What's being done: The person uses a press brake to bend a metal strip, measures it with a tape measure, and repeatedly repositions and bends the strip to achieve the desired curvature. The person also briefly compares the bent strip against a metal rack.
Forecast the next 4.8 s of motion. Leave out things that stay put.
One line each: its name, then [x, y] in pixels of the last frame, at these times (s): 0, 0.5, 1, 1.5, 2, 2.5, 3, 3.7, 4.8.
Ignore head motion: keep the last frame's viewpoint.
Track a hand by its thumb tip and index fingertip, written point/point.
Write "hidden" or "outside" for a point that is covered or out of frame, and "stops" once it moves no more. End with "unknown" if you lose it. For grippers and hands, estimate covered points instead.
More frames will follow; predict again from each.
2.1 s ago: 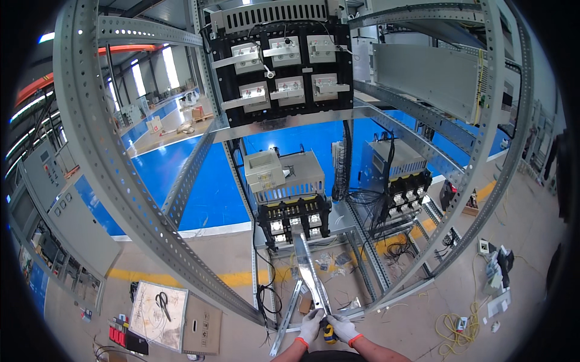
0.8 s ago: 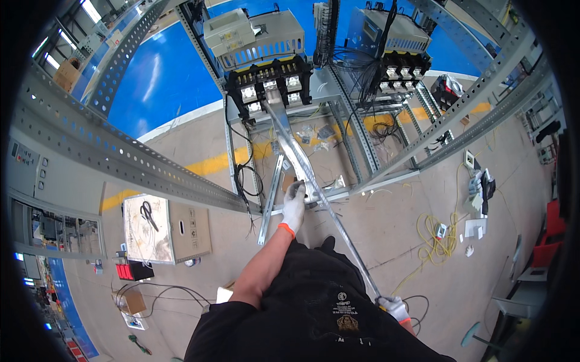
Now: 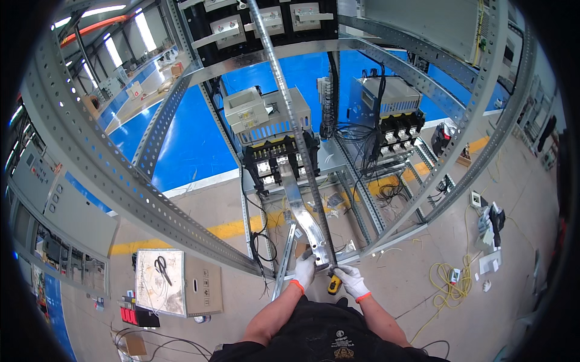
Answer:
yellow and black tape measure: [334, 284] [327, 290] [327, 289] [329, 288] [328, 288] [325, 288] [323, 289] [322, 288] [328, 288]
right hand: [335, 271]/[332, 269] [326, 275]/[322, 274] [327, 274]/[325, 273] [330, 274]/[328, 272] [330, 273]/[327, 271] [326, 274]/[323, 272] [324, 275]/[322, 273] [323, 274]/[320, 273] [329, 274]/[326, 273]

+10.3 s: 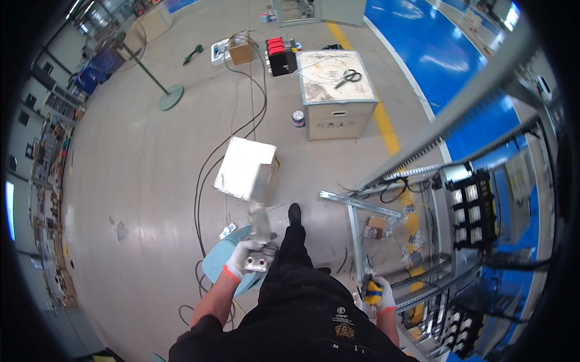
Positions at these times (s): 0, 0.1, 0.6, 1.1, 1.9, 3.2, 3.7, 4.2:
yellow and black tape measure: [372, 291] [369, 259] [325, 111] [286, 46] [240, 41] [210, 3] outside outside
bent metal strip with holes: [260, 217] [231, 199] [107, 113] [155, 93] [181, 66] [175, 22] [174, 15] [174, 9]
left hand: [260, 247]/[272, 239] [242, 235]/[250, 224] [173, 125]/[160, 122] [180, 99]/[175, 99] [182, 68]/[181, 72] [176, 21]/[175, 24] [176, 15]/[176, 18] [175, 8]/[174, 10]
right hand: [375, 278]/[368, 277] [370, 245]/[363, 245] [324, 97]/[311, 103] [284, 39]/[275, 45] [241, 39]/[238, 41] [208, 4]/[209, 4] outside outside

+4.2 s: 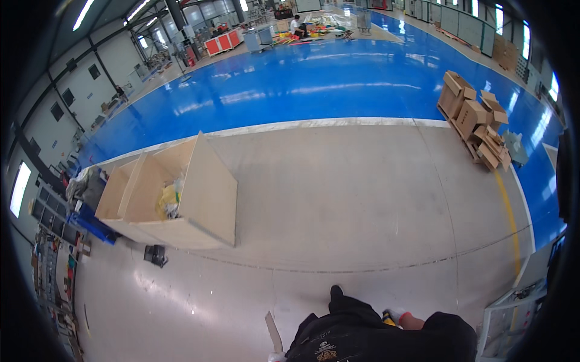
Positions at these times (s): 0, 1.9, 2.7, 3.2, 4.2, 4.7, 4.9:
yellow and black tape measure: [388, 319] [277, 84] [258, 64] [254, 58] [249, 52] [246, 49] [245, 48]
bent metal strip with holes: [275, 338] hidden hidden hidden [228, 61] [229, 58] [229, 56]
right hand: [383, 312]/[380, 317] [272, 86]/[272, 87] [253, 64]/[257, 66] [251, 58]/[254, 60] [246, 53]/[248, 54] stops

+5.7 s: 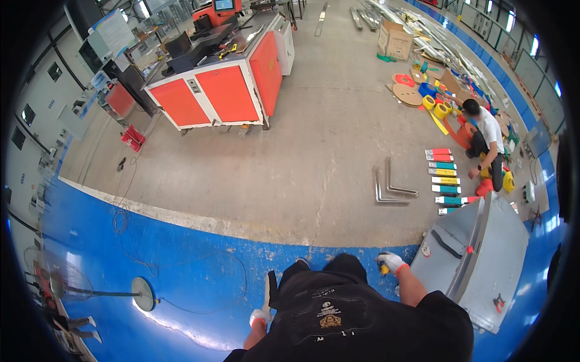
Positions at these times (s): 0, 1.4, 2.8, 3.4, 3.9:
yellow and black tape measure: [384, 267] [225, 44] hidden hidden hidden
bent metal strip with holes: [266, 299] [248, 142] [239, 72] [252, 46] [247, 42]
left hand: [270, 313]/[264, 314] [257, 131]/[255, 137] [260, 58]/[254, 62] [258, 33]/[259, 39] [282, 51]/[282, 56]
right hand: [377, 260]/[377, 259] [229, 41]/[232, 42] [240, 37]/[237, 37] [269, 27]/[268, 31] [259, 23]/[260, 25]

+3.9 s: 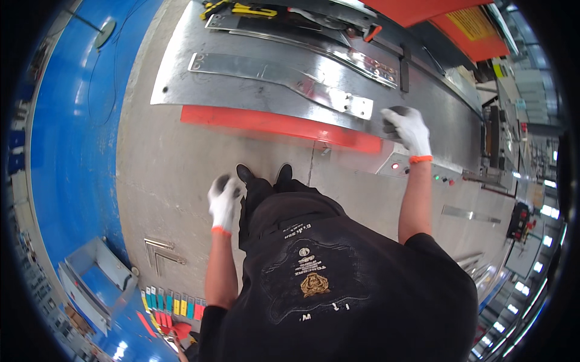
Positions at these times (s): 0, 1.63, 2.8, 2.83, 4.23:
right hand: [385, 112]/[386, 114] [125, 60]/[136, 60] outside outside outside

